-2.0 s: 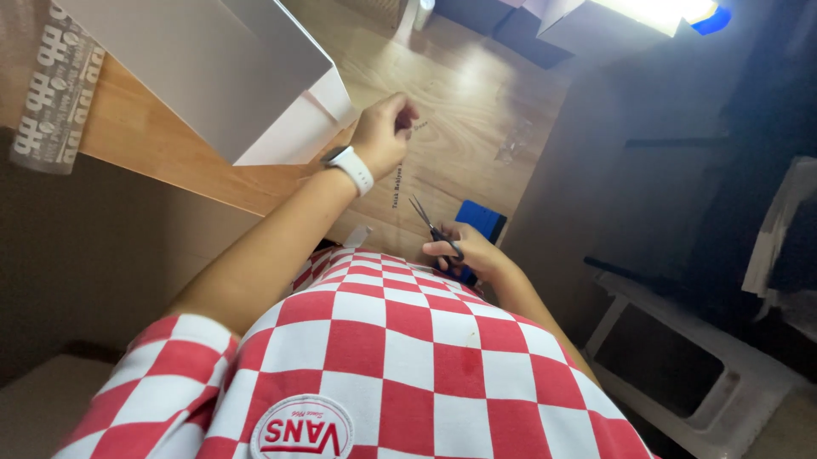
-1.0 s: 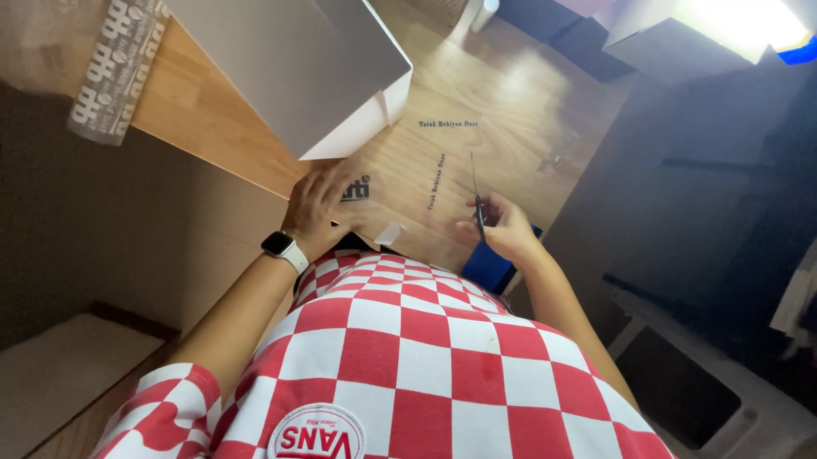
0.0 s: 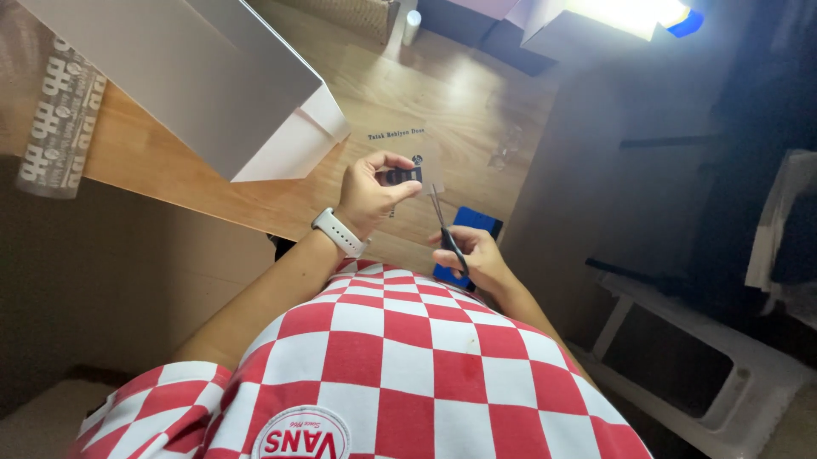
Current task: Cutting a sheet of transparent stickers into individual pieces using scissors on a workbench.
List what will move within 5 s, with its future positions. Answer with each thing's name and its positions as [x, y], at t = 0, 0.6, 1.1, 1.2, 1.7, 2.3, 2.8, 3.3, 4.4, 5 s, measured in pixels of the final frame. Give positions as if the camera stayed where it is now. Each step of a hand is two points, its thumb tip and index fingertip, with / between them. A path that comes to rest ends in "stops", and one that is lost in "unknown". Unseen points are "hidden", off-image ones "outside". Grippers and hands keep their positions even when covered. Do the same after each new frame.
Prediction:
black-handled scissors: [446, 233] [436, 217] [438, 216] [437, 217] [439, 217] [448, 212] stops
clear sticker with black dti logo: [405, 175] [410, 172] [412, 172] [413, 172] [416, 177] [429, 187] [433, 186] [428, 187] [418, 185] [417, 189]
left hand: [419, 187]/[411, 164] [425, 182]/[421, 157] [429, 183]/[426, 157] [429, 183]/[426, 157] [422, 158]/[417, 144] [436, 176]/[432, 158] [437, 174]/[433, 160] [435, 176]/[431, 158] [430, 179]/[431, 161] [428, 185]/[418, 147]
right hand: [432, 255]/[432, 240] [420, 235]/[420, 222] [421, 235]/[424, 223] [420, 236]/[423, 223] [420, 237]/[424, 225] [432, 228]/[430, 219] [428, 222]/[430, 219] [433, 226]/[435, 221] stops

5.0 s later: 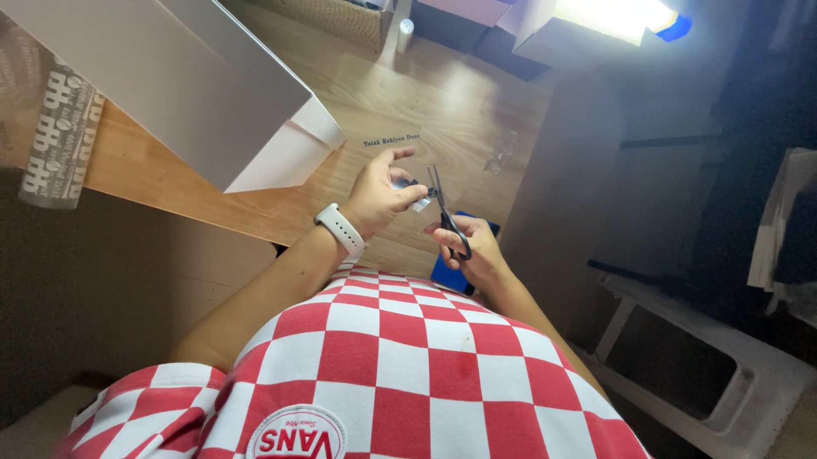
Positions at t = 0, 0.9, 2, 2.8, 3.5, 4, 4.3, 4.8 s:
clear sticker with black dti logo: [414, 194] [420, 172] [420, 171] [426, 175] [428, 176] [431, 183] stops
left hand: [424, 190]/[413, 153] [421, 169]/[420, 194] [415, 166]/[413, 177] [419, 170]/[418, 172] [421, 171]/[421, 169] [433, 190]/[427, 187] stops
right hand: [435, 231]/[432, 227] [425, 234]/[426, 228] [428, 247]/[426, 237] [432, 241]/[421, 234] [436, 241]/[425, 233] [445, 230]/[429, 228] [440, 233]/[431, 228] [435, 232]/[430, 226]

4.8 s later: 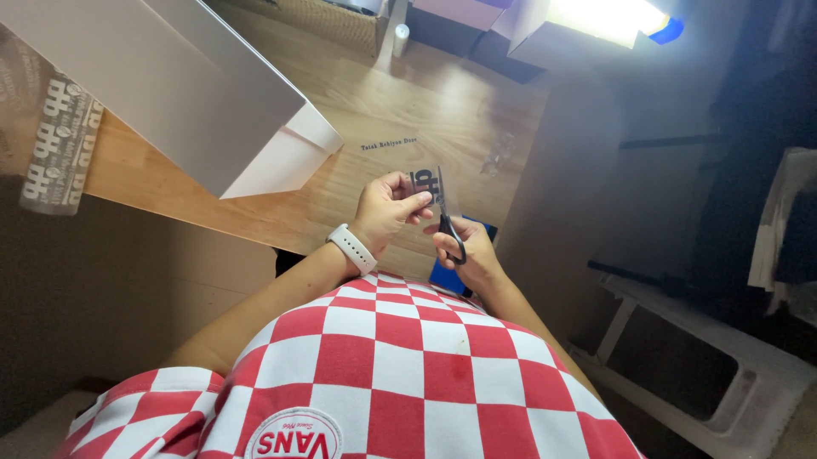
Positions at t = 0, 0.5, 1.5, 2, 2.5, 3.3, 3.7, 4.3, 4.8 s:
left hand: [429, 195]/[424, 193] [429, 191]/[423, 189] [427, 181]/[422, 185] [426, 182]/[424, 184] [428, 186]/[421, 182] [432, 193]/[423, 194] [428, 189]/[420, 185] [422, 184]/[413, 173] [418, 182]/[409, 171]

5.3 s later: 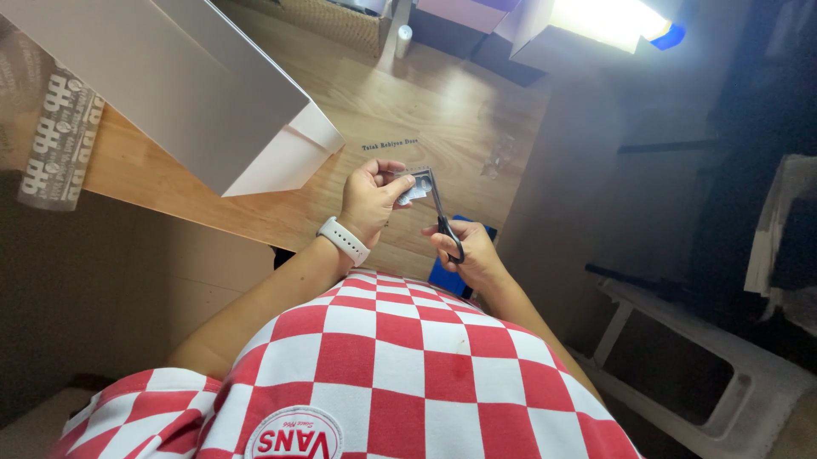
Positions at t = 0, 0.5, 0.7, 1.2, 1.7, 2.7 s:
black-handled scissors: [442, 219] [439, 219] [440, 218] [437, 219] [435, 214] [443, 190]
clear sticker with black dti logo: [414, 186] [414, 186] [417, 190] [415, 193] [411, 190] [278, 215]
left hand: [413, 177]/[404, 167] [412, 178]/[404, 169] [415, 183]/[406, 172] [415, 185]/[407, 174] [410, 186]/[403, 174] [287, 213]/[280, 207]
right hand: [430, 236]/[429, 229] [427, 238]/[425, 231] [428, 234]/[425, 228] [424, 234]/[424, 229] [419, 228]/[424, 230] [453, 206]/[460, 198]

